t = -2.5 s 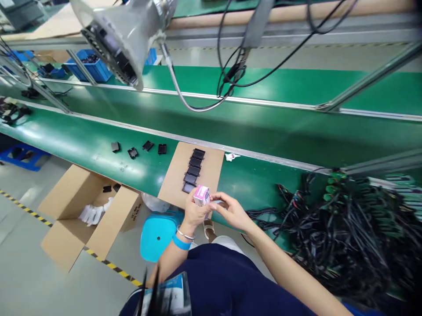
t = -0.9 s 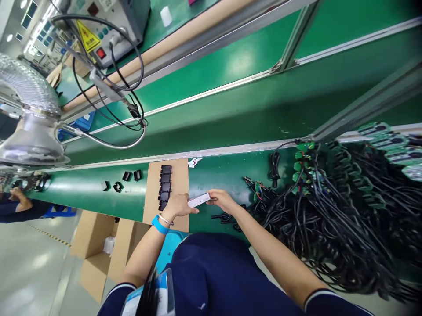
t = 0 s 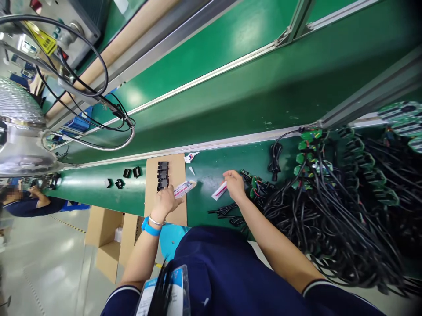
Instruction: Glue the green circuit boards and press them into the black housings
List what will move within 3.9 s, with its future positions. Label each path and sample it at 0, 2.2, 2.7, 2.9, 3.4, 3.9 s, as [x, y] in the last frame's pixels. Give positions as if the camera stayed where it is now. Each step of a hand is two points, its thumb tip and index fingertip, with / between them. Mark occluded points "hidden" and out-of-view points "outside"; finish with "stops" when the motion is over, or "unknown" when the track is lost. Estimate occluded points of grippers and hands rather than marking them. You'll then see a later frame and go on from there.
pink, white and blue glue carton: [183, 190] hidden [183, 201] [188, 199] [198, 195] [191, 205]
new glue tube: [220, 190] hidden [163, 216] [168, 214] [173, 215] [178, 216]
white glue tube cap: hidden hidden [160, 209] [167, 207] [172, 210] [177, 214]
right hand: [221, 173]/[222, 173] [148, 107]/[153, 116] [190, 157]/[195, 156] [196, 156]/[199, 151] [202, 188]/[206, 187] [197, 165]/[195, 158]

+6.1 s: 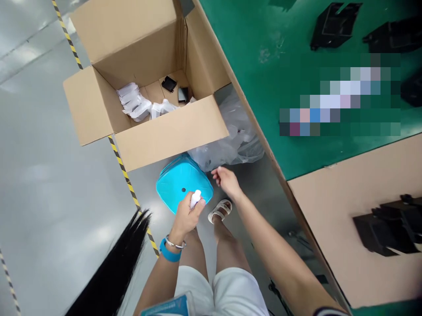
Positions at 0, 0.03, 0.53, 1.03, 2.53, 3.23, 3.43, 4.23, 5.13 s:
new glue tube: [194, 202] [197, 201] [237, 215] [285, 210] [328, 278] [374, 308] [384, 314] [314, 261] [322, 269]
pointed translucent glue nozzle: hidden hidden [322, 209] [373, 136] stops
white glue tube cap: [198, 194] [201, 194] [243, 207] [297, 200] outside outside outside [351, 260] [351, 271]
left hand: [203, 201]/[202, 203] [205, 201]/[203, 202] [257, 215]/[244, 217] [313, 216]/[285, 214] [355, 271]/[336, 274] outside outside [331, 262]/[303, 245] [341, 274]/[305, 254]
right hand: [217, 171]/[212, 179] [217, 171]/[212, 179] [336, 203]/[306, 197] [398, 159]/[402, 139] outside outside outside [366, 252]/[359, 273] [379, 268]/[372, 288]

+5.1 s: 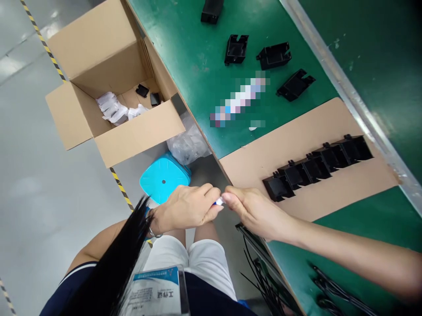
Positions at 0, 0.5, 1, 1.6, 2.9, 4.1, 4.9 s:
new glue tube: [212, 205] [205, 195] [199, 199] [201, 202] [197, 202] [192, 200] [189, 179]
white glue tube cap: [220, 201] [218, 194] [211, 198] [213, 198] [215, 203] [209, 204] [198, 178]
left hand: [220, 205]/[212, 201] [214, 196]/[208, 198] [209, 203]/[203, 207] [197, 195]/[197, 197] [193, 195]/[195, 198] [192, 195]/[191, 196] [189, 182]/[189, 175]
right hand: [223, 193]/[234, 209] [221, 188]/[230, 204] [214, 207]/[210, 197] [205, 183]/[220, 206] [209, 190]/[214, 211] [210, 207]/[206, 201] [196, 182]/[199, 181]

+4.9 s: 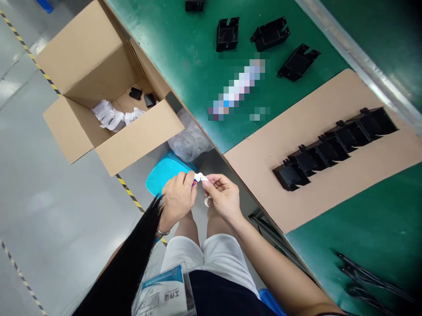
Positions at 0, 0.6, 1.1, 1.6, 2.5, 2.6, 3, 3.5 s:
new glue tube: [194, 180] [193, 152] [185, 148] [182, 171] [220, 183] [223, 179] [236, 192] [247, 228]
pointed translucent glue nozzle: [257, 116] [257, 116] [257, 116] [257, 116] [255, 168] [257, 164] [297, 186] [327, 244]
white glue tube cap: [204, 178] [200, 151] hidden hidden hidden hidden hidden hidden
left hand: [195, 183]/[194, 175] [191, 153]/[192, 152] [186, 150]/[185, 145] [185, 167]/[190, 163] [236, 183]/[233, 177] [239, 183]/[236, 173] [256, 196]/[250, 188] [277, 241]/[257, 232]
right hand: [202, 182]/[205, 180] [201, 150]/[199, 152] [198, 142]/[198, 143] [247, 127]/[256, 119] [237, 178]/[238, 180] [243, 174]/[252, 185] [274, 190]/[264, 189] [289, 233]/[261, 211]

